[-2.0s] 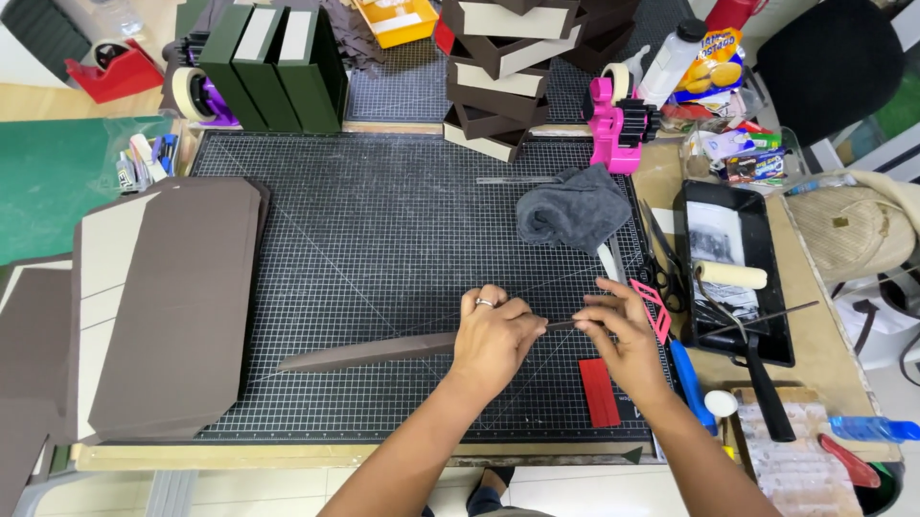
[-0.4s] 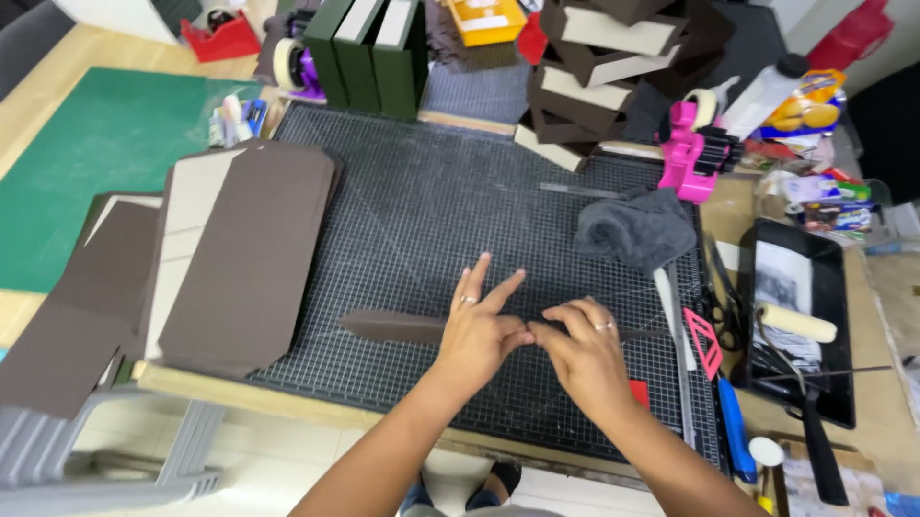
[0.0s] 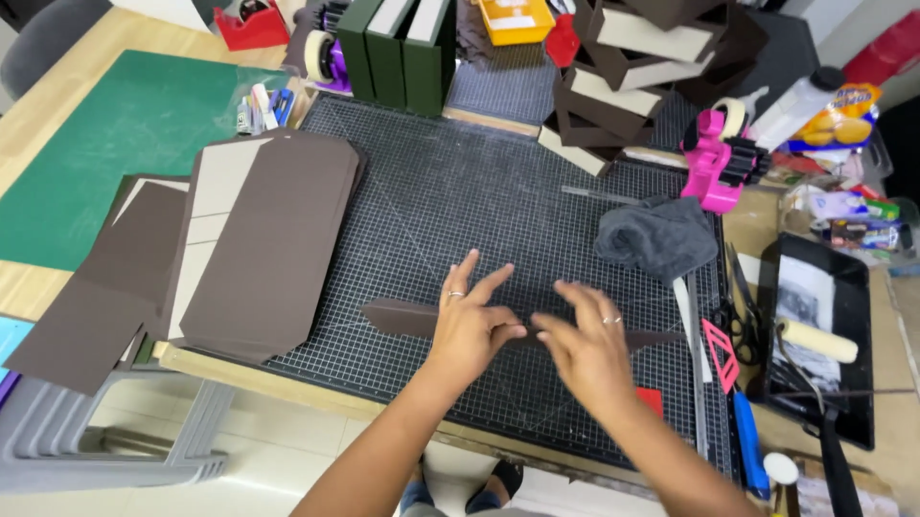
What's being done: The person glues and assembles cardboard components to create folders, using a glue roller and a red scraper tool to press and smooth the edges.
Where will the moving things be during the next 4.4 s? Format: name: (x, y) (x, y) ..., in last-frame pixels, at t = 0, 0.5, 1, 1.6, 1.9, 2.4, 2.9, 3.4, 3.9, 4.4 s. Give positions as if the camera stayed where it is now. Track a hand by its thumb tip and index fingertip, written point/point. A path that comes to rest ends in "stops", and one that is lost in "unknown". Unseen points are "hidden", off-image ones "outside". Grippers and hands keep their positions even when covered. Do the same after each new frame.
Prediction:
left hand: (529, 333)/(518, 325) (505, 327)/(494, 317) (479, 325)/(471, 315) (442, 307)/(437, 296) (420, 304)/(414, 297) (407, 302)/(406, 294) (393, 308)/(404, 299) (414, 314)/(390, 244) (514, 321)/(502, 314) (510, 313)/(499, 305)
right hand: (543, 332)/(535, 323) (518, 329)/(507, 316) (491, 326)/(486, 317) (463, 307)/(458, 302) (443, 306)/(436, 301) (528, 309)/(513, 297) (692, 332)/(675, 318) (689, 342)/(679, 327) (577, 326)/(569, 322) (544, 320)/(545, 315)

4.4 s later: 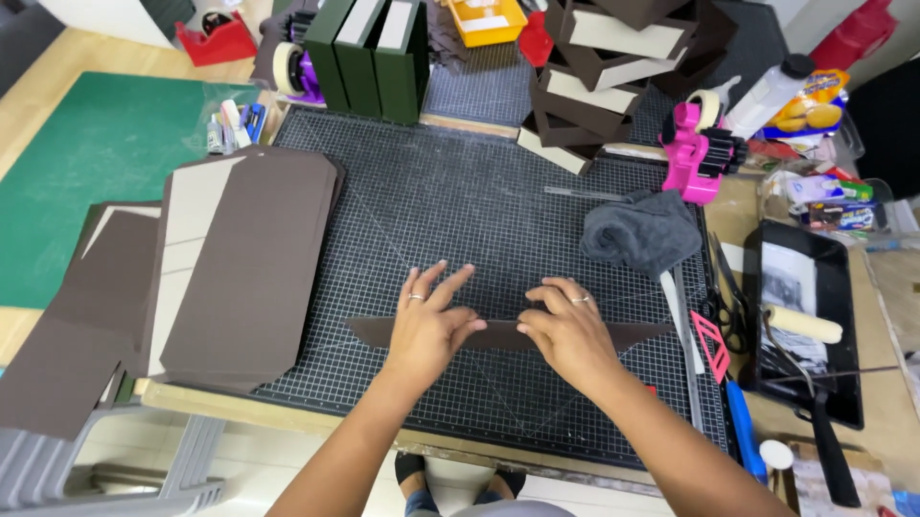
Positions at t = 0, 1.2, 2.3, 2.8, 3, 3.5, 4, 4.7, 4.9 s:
brown and cream folder cover: (506, 335) (499, 326) (486, 316) (492, 324) (496, 326) (503, 323) (508, 332) stops
red plastic scraper: (651, 392) (651, 392) (658, 431) (555, 332) (570, 332) (558, 375) (582, 324) (518, 301) (536, 261)
left hand: (487, 325)/(475, 318) (353, 359)/(365, 351) (504, 373)/(500, 322) (522, 372)/(513, 333) (522, 373)/(515, 338) (530, 365)/(523, 332) (529, 373)/(525, 343) (509, 346)/(502, 320) (507, 344)/(502, 321)
right hand: (522, 327)/(523, 323) (654, 309)/(641, 307) (651, 430)/(669, 427) (564, 353)/(569, 348) (579, 341)/(590, 350) (581, 407)/(569, 381) (588, 348)/(588, 339) (539, 318)/(541, 317) (552, 285)/(552, 279)

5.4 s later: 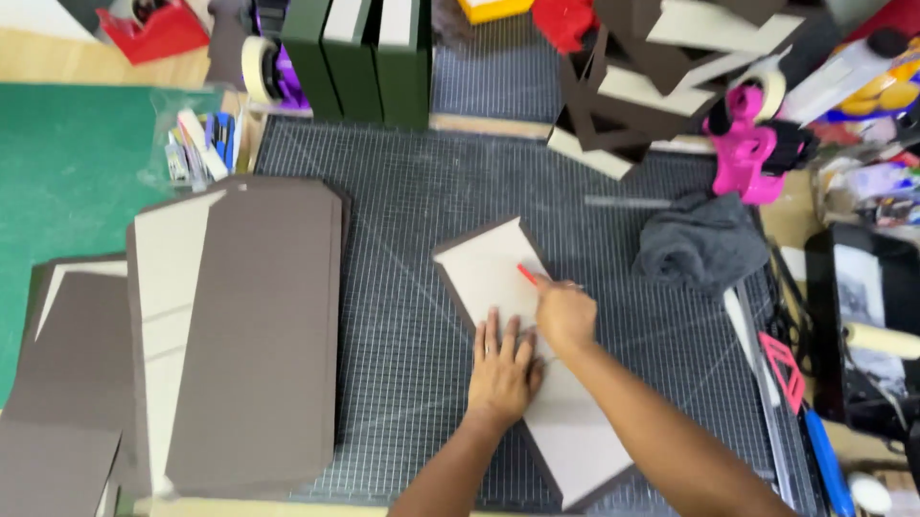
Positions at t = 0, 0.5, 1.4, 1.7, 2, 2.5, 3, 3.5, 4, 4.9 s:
brown and cream folder cover: (532, 355) (535, 362) (531, 359) (529, 357) (535, 361) (528, 351) (535, 350) (532, 347) (525, 347) (518, 339)
red plastic scraper: (529, 276) (526, 248) (531, 261) (556, 287) (583, 305) (567, 358) (618, 378) (603, 431) (664, 406) (570, 320)
left hand: (541, 362)/(532, 328) (542, 371)/(533, 339) (542, 367)/(530, 338) (540, 366)/(528, 340) (540, 368)/(528, 340) (537, 364)/(525, 335) (538, 362)/(527, 333) (537, 361)/(525, 332) (532, 356)/(520, 330) (531, 348)/(513, 324)
right hand: (547, 296)/(526, 269) (539, 269)/(538, 254) (540, 286)/(538, 272) (574, 313)/(567, 303) (598, 326)/(590, 314) (592, 374)/(580, 367) (637, 397)/(630, 381) (609, 452)/(605, 434) (668, 402)/(671, 398) (581, 323)/(569, 312)

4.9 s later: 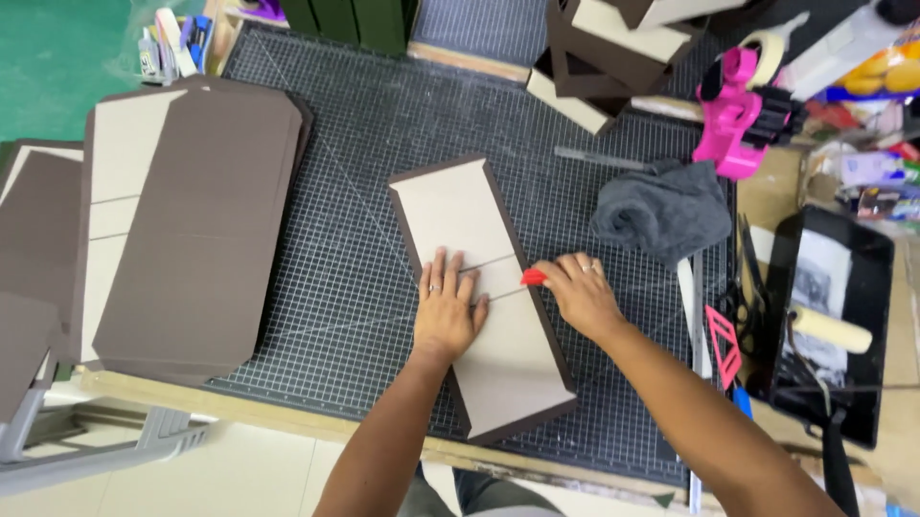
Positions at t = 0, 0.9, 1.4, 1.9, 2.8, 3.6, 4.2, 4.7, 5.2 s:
red plastic scraper: (535, 277) (538, 274) (564, 350) (573, 366) (521, 235) (512, 247) (501, 192) (498, 197) (516, 248)
right hand: (545, 281)/(536, 269) (545, 280)/(538, 263) (576, 354)/(566, 338) (585, 374)/(575, 358) (528, 242)/(526, 228) (523, 248)/(517, 244) (513, 194)/(508, 185) (509, 200)/(506, 191) (530, 246)/(524, 240)

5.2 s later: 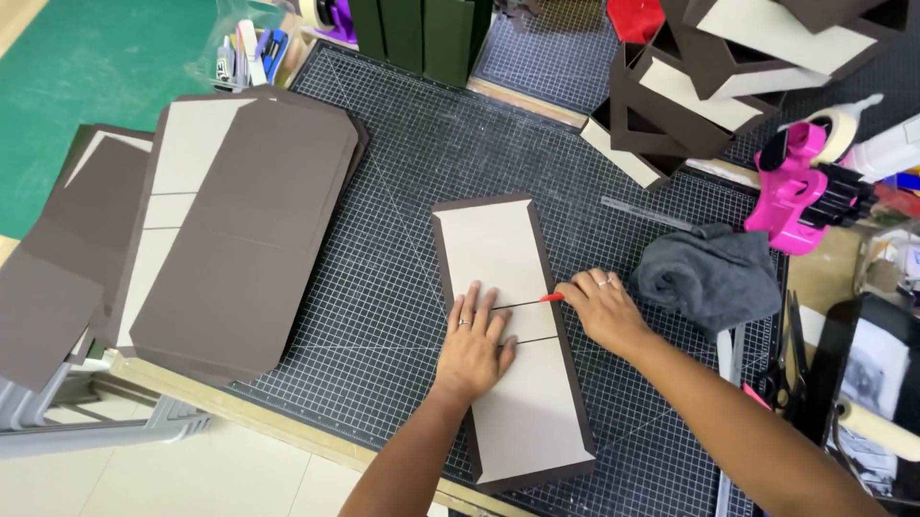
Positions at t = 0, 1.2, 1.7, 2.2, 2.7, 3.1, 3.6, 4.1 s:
red plastic scraper: (552, 297) (560, 323) (553, 305) (557, 321) (568, 379) (582, 430) (634, 346) (605, 377)
dark gray cloth: (706, 277) (706, 277) (706, 277) (706, 277) (706, 277) (706, 277) (706, 277) (650, 314)
right hand: (567, 298)/(562, 291) (577, 328)/(571, 320) (573, 310)/(564, 301) (576, 326)/(568, 320) (588, 384)/(578, 376) (611, 438)/(592, 427) (644, 347)/(645, 334) (609, 351)/(611, 348)

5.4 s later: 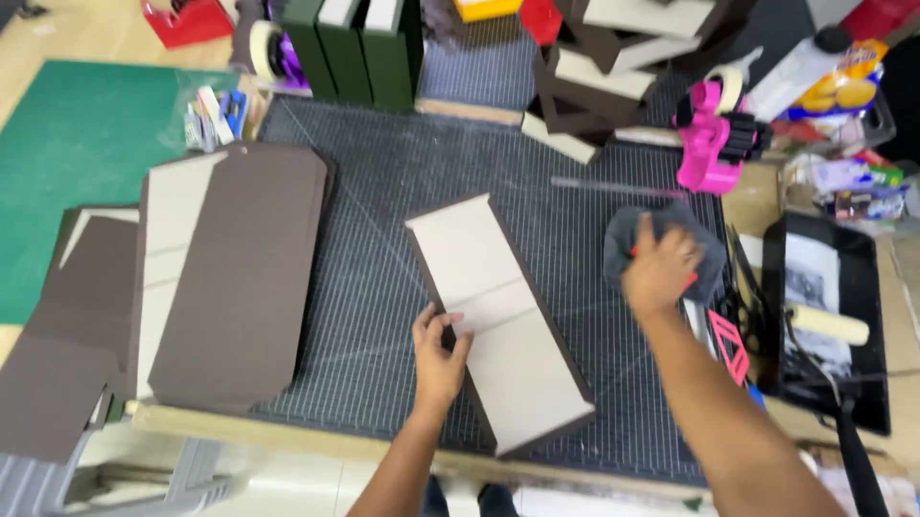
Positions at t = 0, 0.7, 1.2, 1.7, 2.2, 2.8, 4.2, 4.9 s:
brown and cream folder cover: (496, 317) (495, 314) (487, 322) (524, 317) (542, 336) (503, 320) (499, 326) (487, 322)
red plastic scraper: (664, 267) (662, 261) (662, 261) (662, 261) (662, 261) (646, 252) (565, 325) (564, 308)
left hand: (470, 333)/(458, 322) (465, 290)/(437, 284) (448, 265)/(431, 268) (565, 263)/(571, 229) (682, 337)/(630, 289) (585, 318)/(576, 293) (548, 361)/(542, 346) (560, 410)/(544, 349)
right hand: (650, 242)/(645, 214) (518, 274)/(539, 258) (520, 282)/(525, 283) (604, 326)/(607, 324) (568, 376)/(569, 385) (650, 268)/(664, 242) (583, 351)/(574, 304) (571, 336)/(569, 285)

